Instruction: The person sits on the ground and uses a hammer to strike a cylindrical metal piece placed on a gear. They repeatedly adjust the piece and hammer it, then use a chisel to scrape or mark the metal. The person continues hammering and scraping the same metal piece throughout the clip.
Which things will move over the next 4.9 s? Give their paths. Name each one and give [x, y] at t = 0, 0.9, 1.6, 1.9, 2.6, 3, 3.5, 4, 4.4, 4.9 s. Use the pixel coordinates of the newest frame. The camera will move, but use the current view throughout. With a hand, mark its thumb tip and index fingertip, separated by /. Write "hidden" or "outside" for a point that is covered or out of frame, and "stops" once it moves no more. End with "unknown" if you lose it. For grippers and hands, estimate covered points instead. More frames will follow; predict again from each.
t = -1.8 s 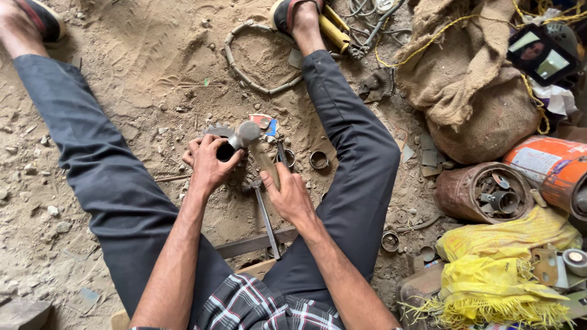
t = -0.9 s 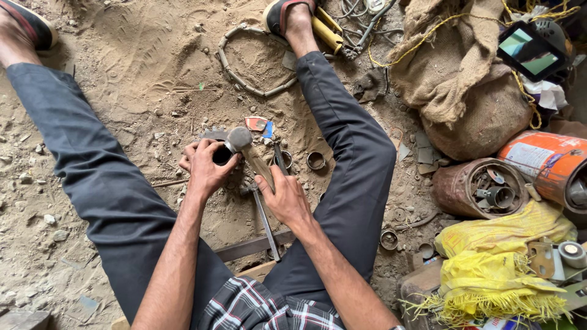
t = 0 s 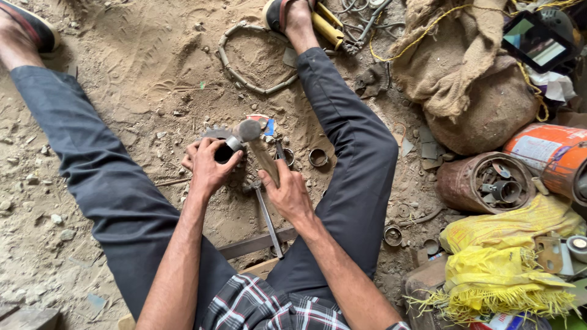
wooden-handled hammer: [260, 151] [256, 155] [258, 155] [254, 156] [271, 166] [258, 171] [244, 149] [229, 161] [229, 160] [240, 151]
short cylindrical metal ring: [227, 150] [226, 150] [229, 150] [229, 150] [240, 164] [238, 162] [221, 147] [215, 152] stops
left hand: [243, 157]/[227, 147] [240, 162]/[228, 137] [245, 157]/[229, 137] [246, 162]/[229, 138] [249, 171]/[231, 148] [254, 175]/[239, 151] [235, 161]/[220, 138] [233, 159]/[219, 135] [230, 161]/[218, 137] [228, 161]/[215, 136]
right hand: [261, 171]/[269, 174] [259, 174]/[271, 176] [260, 174]/[271, 178] [258, 175]/[268, 177] [264, 188]/[273, 179] [264, 192]/[274, 196] [244, 170]/[257, 175] [237, 182]/[248, 180] [235, 180]/[245, 173] [243, 172]/[256, 174]

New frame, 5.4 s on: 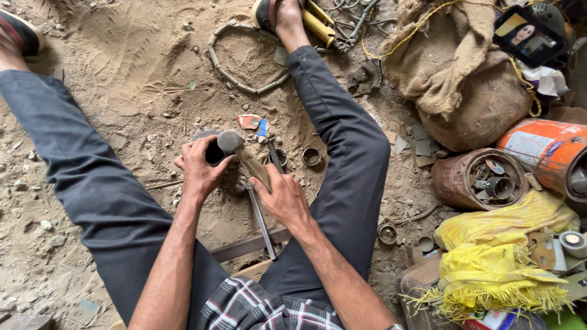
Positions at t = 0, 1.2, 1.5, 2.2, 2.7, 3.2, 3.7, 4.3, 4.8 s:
wooden-handled hammer: [246, 159] [261, 148] [246, 161] [241, 164] [259, 151] [249, 154] [253, 151] [243, 153] [245, 151]
short cylindrical metal ring: [216, 152] [208, 141] [194, 135] [200, 132] [223, 148] [226, 150] [221, 148] stops
left hand: [234, 161]/[218, 139] [218, 149]/[200, 127] [208, 148]/[184, 123] [216, 143]/[190, 121] [237, 154]/[216, 133] [239, 159]/[223, 136] stops
right hand: [251, 177]/[263, 178] [260, 166]/[271, 173] [248, 186]/[264, 180] [248, 186]/[254, 176] [258, 174]/[267, 182] [249, 176]/[260, 180] stops

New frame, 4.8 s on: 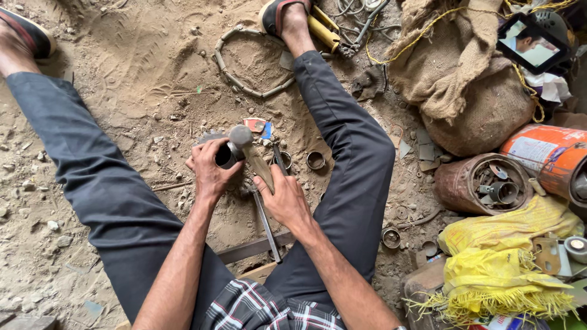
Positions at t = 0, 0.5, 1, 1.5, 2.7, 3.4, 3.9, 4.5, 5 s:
wooden-handled hammer: [252, 156] [255, 156] [254, 159] [254, 160] [220, 169] [229, 182] stops
short cylindrical metal ring: [227, 154] [228, 155] [229, 155] [227, 155] [173, 135] [244, 172] [245, 167] [234, 162] [240, 165]
left hand: [244, 165]/[229, 141] [245, 165]/[229, 141] [244, 165]/[228, 142] [242, 165]/[227, 141] [185, 138]/[162, 125] [250, 185]/[245, 152] [248, 182]/[247, 154] [238, 178]/[234, 148] [245, 182]/[241, 151]
right hand: [255, 177]/[268, 180] [259, 178]/[270, 181] [259, 179]/[270, 182] [259, 178]/[270, 182] [202, 208]/[232, 173] [286, 164]/[291, 141] [289, 157]/[286, 146] [294, 167]/[289, 161] [289, 156]/[281, 150]

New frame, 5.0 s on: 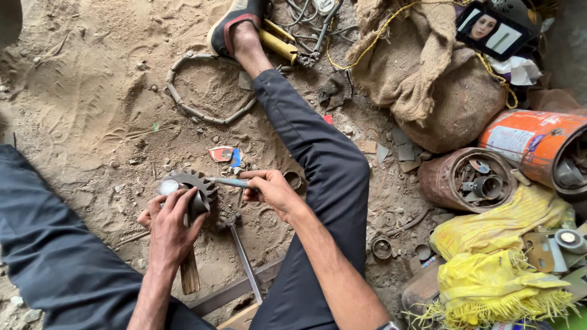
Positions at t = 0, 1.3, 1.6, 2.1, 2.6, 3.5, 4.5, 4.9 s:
wooden-handled hammer: [182, 234] [182, 234] [182, 234] [182, 234] [182, 234] [184, 220] [128, 287] outside
short cylindrical metal ring: [196, 204] [199, 202] [200, 203] [127, 208] [132, 207] [162, 197] [67, 302] [51, 323]
left hand: [206, 220]/[194, 190] [211, 216]/[189, 187] [212, 216]/[193, 187] [97, 218]/[122, 198] [102, 208]/[126, 188] [183, 198]/[163, 179] [104, 293]/[85, 278] [54, 329]/[30, 324]
right hand: [249, 183]/[240, 177] [233, 188]/[234, 178] [234, 188]/[234, 179] [235, 186]/[236, 176] stops

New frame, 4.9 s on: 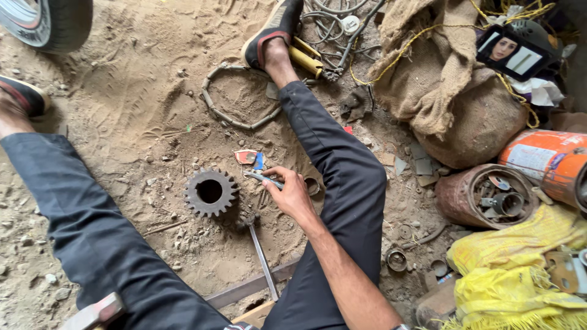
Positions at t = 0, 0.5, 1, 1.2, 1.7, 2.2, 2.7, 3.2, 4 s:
wooden-handled hammer: [94, 315] outside [96, 329] [98, 328] [106, 325] [109, 322] [90, 313] [94, 313] [101, 312]
short cylindrical metal ring: [90, 293] [69, 317] outside outside outside outside [34, 327] outside outside
flat metal chisel: [265, 180] [263, 179] [252, 180] stops
left hand: [87, 302]/[66, 295] [88, 305]/[66, 296] [81, 320]/[56, 306] [81, 315]/[59, 303] [85, 321]/[62, 308] [86, 319]/[60, 303] [66, 303]/[41, 288] [75, 311]/[44, 289] [68, 312]/[47, 297]
right hand: [265, 181]/[264, 173] [263, 183]/[263, 174] [252, 181]/[252, 172] [251, 181]/[250, 172] [250, 182]/[251, 172] [250, 183]/[250, 174] [248, 184]/[248, 175] [250, 184]/[250, 174] [253, 183]/[253, 174]

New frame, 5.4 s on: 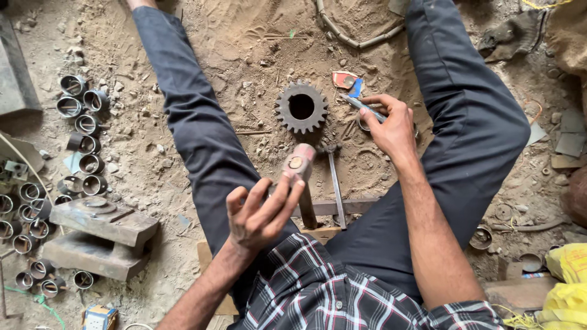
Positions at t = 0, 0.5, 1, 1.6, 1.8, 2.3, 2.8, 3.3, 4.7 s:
wooden-handled hammer: [301, 176] [314, 184] [316, 202] [320, 204] stops
short cylindrical metal ring: hidden hidden hidden [301, 108] [308, 110] [313, 110] [316, 109] [316, 110] [322, 112]
flat metal chisel: [364, 108] [364, 106] [364, 111] [357, 114] [347, 115] [337, 122] stops
left hand: [292, 189]/[299, 178] [317, 202]/[322, 192] [318, 219]/[324, 208] [312, 123]/[304, 85] [320, 123]/[310, 90] [324, 125]/[315, 97] [324, 126]/[320, 94] stops
right hand: [363, 110]/[365, 100] [363, 107]/[365, 97] [363, 111]/[365, 99] [358, 121]/[359, 105] [349, 124]/[348, 106] [337, 131]/[335, 115] [343, 131]/[338, 116] [344, 132]/[335, 116] [350, 134]/[337, 115]

